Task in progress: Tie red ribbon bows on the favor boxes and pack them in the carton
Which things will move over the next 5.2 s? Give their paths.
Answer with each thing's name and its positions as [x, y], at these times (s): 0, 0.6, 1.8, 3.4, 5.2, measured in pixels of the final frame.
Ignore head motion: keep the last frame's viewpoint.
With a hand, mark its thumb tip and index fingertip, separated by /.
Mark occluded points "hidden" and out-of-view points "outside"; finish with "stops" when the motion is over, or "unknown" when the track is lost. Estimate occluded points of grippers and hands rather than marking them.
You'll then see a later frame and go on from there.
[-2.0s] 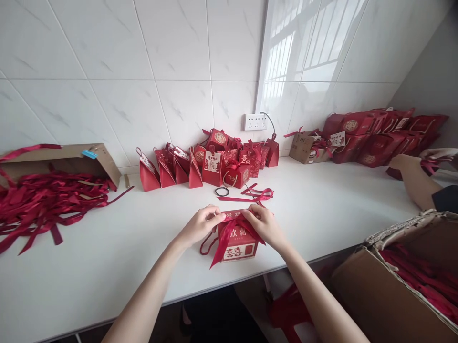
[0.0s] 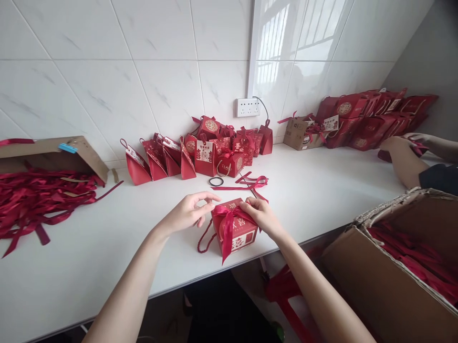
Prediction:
red favor box with ribbon bow and cord handle: [235, 229] [235, 227] [234, 228] outside hidden
left hand: [219, 206]/[222, 204] [229, 212]/[224, 215] [213, 211]/[206, 228] [400, 270]/[412, 249] [191, 196]/[169, 185]
right hand: [238, 202]/[252, 212] [239, 201]/[250, 213] [246, 247]/[242, 195] unknown

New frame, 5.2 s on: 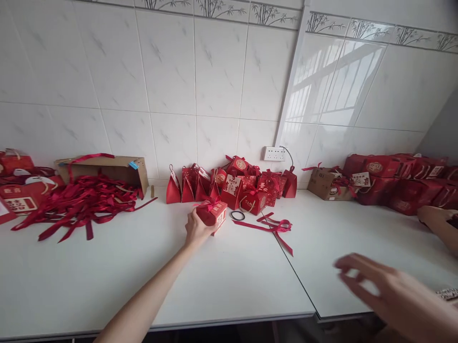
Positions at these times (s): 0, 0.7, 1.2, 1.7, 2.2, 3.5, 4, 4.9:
red favor box with ribbon bow and cord handle: [213, 215] [244, 243] [248, 260] [251, 264] [251, 262] [250, 265] [247, 263] [246, 262]
left hand: [216, 222]/[199, 208] [236, 216]/[228, 226] [236, 234]/[225, 247] [248, 246]/[246, 249] [248, 248]/[247, 252] [241, 239]/[239, 235] [232, 240]/[225, 254] [237, 240]/[227, 255]
right hand: [325, 280]/[320, 278] [252, 214]/[256, 222] [262, 237]/[272, 252] [238, 279]/[229, 276] [236, 282]/[228, 282] [279, 235]/[280, 253] [257, 238]/[266, 253] [239, 255]/[231, 249]

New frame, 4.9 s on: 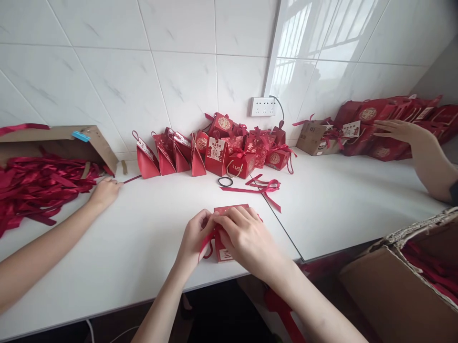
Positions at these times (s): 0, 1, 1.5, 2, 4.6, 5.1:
red favor box with ribbon bow and cord handle: [231, 233] [236, 235] [236, 235] [236, 235] outside outside
left hand: [221, 213]/[211, 228] [232, 213]/[233, 219] stops
right hand: [223, 229]/[213, 224] [279, 226]/[271, 248] [253, 242]/[259, 262] [252, 249]/[248, 269] unknown

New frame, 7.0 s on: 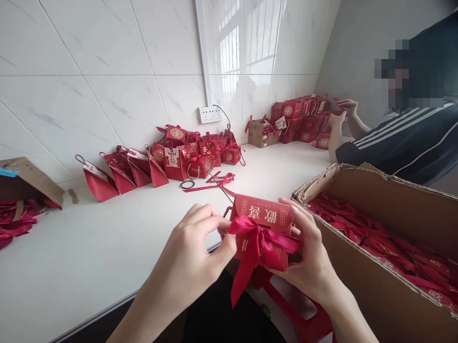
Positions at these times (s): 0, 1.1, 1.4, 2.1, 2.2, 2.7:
red favor box with ribbon bow and cord handle: [261, 234] [261, 238] [261, 239] [268, 248] [270, 248] [356, 227]
left hand: [226, 230]/[229, 240] [240, 228]/[238, 221] [261, 264]/[270, 263] [271, 280]/[290, 302] [272, 284]/[298, 309] [243, 205]/[240, 211]
right hand: [263, 251]/[292, 207] [262, 257]/[288, 209] [265, 257]/[290, 212] [272, 266]/[310, 218] [274, 266]/[312, 218] [393, 227]/[332, 219]

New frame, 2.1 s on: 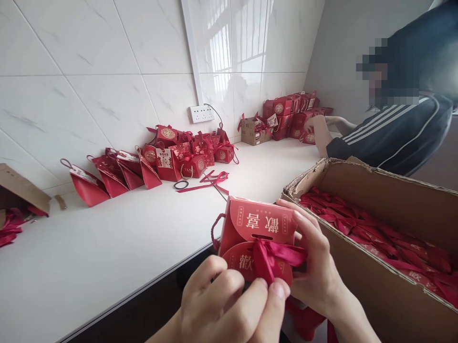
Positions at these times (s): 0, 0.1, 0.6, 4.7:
red favor box with ribbon bow and cord handle: [258, 243] [259, 243] [341, 218] hidden
left hand: [260, 273]/[277, 293] [262, 276]/[284, 298] [235, 203]/[233, 209] [157, 201]/[153, 197]
right hand: [263, 260]/[295, 211] [265, 260]/[297, 212] [372, 216]/[319, 212] [220, 223]/[215, 227]

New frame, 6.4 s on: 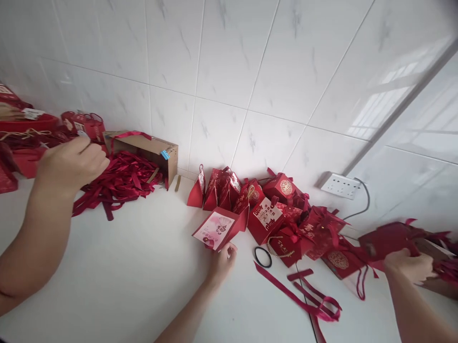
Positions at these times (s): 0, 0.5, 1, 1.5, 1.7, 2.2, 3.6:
red triangular favor box with pink panel: [218, 229] [208, 225] [204, 220] [202, 253] [232, 309] [250, 329] [240, 326]
dark red favor box with top tab and window: [389, 245] [349, 333] [316, 330] [315, 323] outside outside outside
right hand: [399, 234]/[405, 236] outside outside outside/[340, 335] outside outside outside

